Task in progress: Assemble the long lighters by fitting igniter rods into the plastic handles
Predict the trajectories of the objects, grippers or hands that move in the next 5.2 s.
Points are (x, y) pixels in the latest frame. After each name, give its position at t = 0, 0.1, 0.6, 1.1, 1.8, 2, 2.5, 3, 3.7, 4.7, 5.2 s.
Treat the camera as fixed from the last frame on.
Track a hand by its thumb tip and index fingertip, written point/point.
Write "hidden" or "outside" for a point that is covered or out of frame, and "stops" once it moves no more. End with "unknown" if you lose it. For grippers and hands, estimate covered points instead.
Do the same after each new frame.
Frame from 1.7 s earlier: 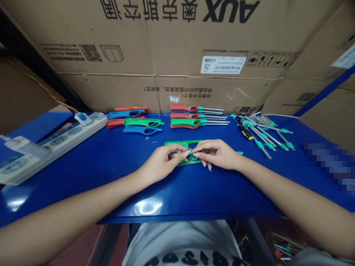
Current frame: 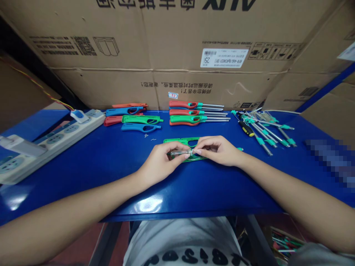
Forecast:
left hand: (190, 156)/(191, 152) (191, 156)/(191, 152) (193, 155)/(192, 151) (192, 154)/(191, 150) (192, 154)/(190, 152) (190, 154)/(190, 152) (191, 151)/(189, 150) (188, 150)/(187, 148) (184, 160)/(185, 158) stops
right hand: (196, 152)/(194, 155) (195, 152)/(194, 155) (194, 152)/(195, 155) (193, 152)/(196, 153) (194, 148)/(199, 150) (193, 152)/(199, 152) (194, 147)/(199, 149) (193, 144)/(197, 148) (198, 137)/(198, 143) (197, 161)/(189, 161) (197, 161)/(188, 159)

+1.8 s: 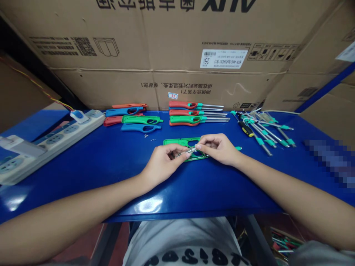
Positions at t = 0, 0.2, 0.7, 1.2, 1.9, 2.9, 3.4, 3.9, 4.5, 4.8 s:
left hand: (192, 154)/(190, 152) (190, 154)/(191, 152) (191, 151)/(189, 150) (188, 150)/(187, 148) (184, 160)/(185, 158) (183, 160)/(184, 159) (184, 159)/(187, 158) (181, 160)/(184, 159) (188, 166)/(198, 161) (184, 162)/(196, 160)
right hand: (194, 148)/(199, 151) (193, 152)/(199, 152) (194, 147)/(199, 149) (193, 144)/(197, 148) (198, 137)/(198, 143) (197, 161)/(189, 161) (197, 161)/(188, 159) (205, 157)/(200, 155) (206, 155)/(201, 156) (209, 154)/(209, 155)

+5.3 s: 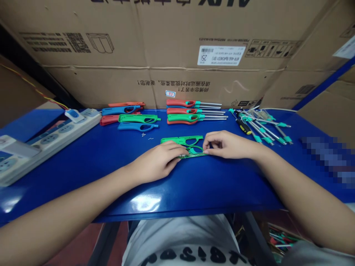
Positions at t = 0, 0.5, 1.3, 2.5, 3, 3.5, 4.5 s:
green handle cover half: (181, 140) (181, 140) (184, 142) (186, 149) (186, 153) (186, 153) (186, 146)
left hand: (180, 158)/(191, 157) (179, 158)/(185, 152) (167, 146)/(173, 145) (176, 157)/(182, 148) (176, 159)/(181, 152) (174, 160)/(179, 154) (179, 152)/(178, 145)
right hand: (205, 152)/(205, 152) (207, 154)/(210, 152) (204, 145)/(202, 145) (196, 156)/(191, 144) (195, 161)/(192, 150) (197, 160)/(191, 149) (198, 147)/(200, 145)

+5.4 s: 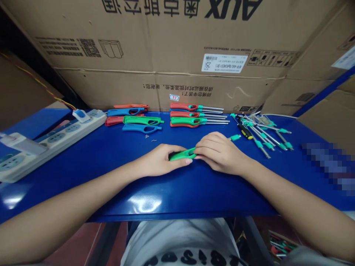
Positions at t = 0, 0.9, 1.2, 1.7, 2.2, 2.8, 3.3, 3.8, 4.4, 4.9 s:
green lighter body with metal rod: (191, 154) (188, 147) (189, 150) (191, 154) (193, 151) (200, 151) (200, 150) (202, 151) (203, 159) (203, 159)
green handle cover half: (185, 154) (184, 148) (184, 151) (186, 155) (187, 152) (193, 150) (193, 150) (195, 150) (198, 159) (197, 159)
black and yellow screwdriver: (245, 132) (245, 132) (245, 132) (245, 132) (245, 132) (245, 132) (246, 129) (255, 115) (171, 123) (166, 123)
left hand: (193, 163)/(192, 159) (184, 155)/(185, 141) (186, 158)/(188, 145) (190, 160)/(192, 158) (183, 158)/(187, 142) (182, 156)/(185, 146) (180, 155)/(183, 146) (179, 155)/(187, 148) (183, 168)/(195, 160) (183, 167)/(196, 159)
right hand: (197, 157)/(194, 154) (207, 143)/(205, 140) (200, 150)/(195, 143) (200, 153)/(197, 151) (203, 150)/(204, 150) (213, 151)/(214, 147) (241, 126)/(247, 126) (247, 117)/(248, 117) (173, 125)/(175, 124) (174, 121)/(176, 120)

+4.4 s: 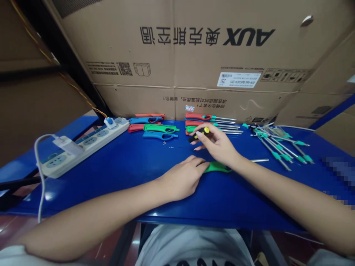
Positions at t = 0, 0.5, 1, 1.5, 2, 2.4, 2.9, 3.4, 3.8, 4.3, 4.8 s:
green lighter body with metal rod: (221, 167) (220, 167) (227, 166) (229, 165) (229, 165) (226, 166) stops
green handle cover half: (215, 166) (214, 166) (220, 165) (222, 165) (223, 165) (221, 166) stops
black and yellow screwdriver: (200, 133) (199, 133) (239, 128) (239, 130) (239, 132) (235, 138) (230, 139) (230, 137) (228, 139) (227, 141) (231, 144)
left hand: (201, 174)/(212, 167) (201, 173)/(213, 166) (210, 173)/(213, 159) (208, 160)/(208, 161) (209, 163)/(209, 165) (212, 175)/(209, 176) (212, 178)/(212, 178) (209, 174)/(210, 160) (207, 173)/(211, 162) (208, 174)/(210, 163) (208, 173)/(214, 163)
right hand: (196, 134)/(195, 132) (198, 130)/(197, 129) (253, 111)/(240, 124) (258, 110)/(239, 124) (248, 114)/(237, 124) (227, 146)/(215, 121) (218, 151)/(216, 119) (216, 145)/(221, 119) (214, 148)/(216, 123) (209, 154)/(211, 127) (214, 147)/(213, 130)

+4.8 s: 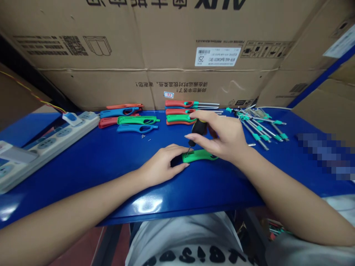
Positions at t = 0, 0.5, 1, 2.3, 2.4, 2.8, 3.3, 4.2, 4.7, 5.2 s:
right hand: (187, 137)/(186, 117) (199, 126)/(184, 113) (197, 125)/(181, 108) (195, 125)/(181, 110) (190, 132)/(186, 115) (194, 131)/(187, 116) (194, 133)/(186, 119) (192, 128)/(179, 107) (193, 129)/(185, 120) (189, 134)/(186, 116)

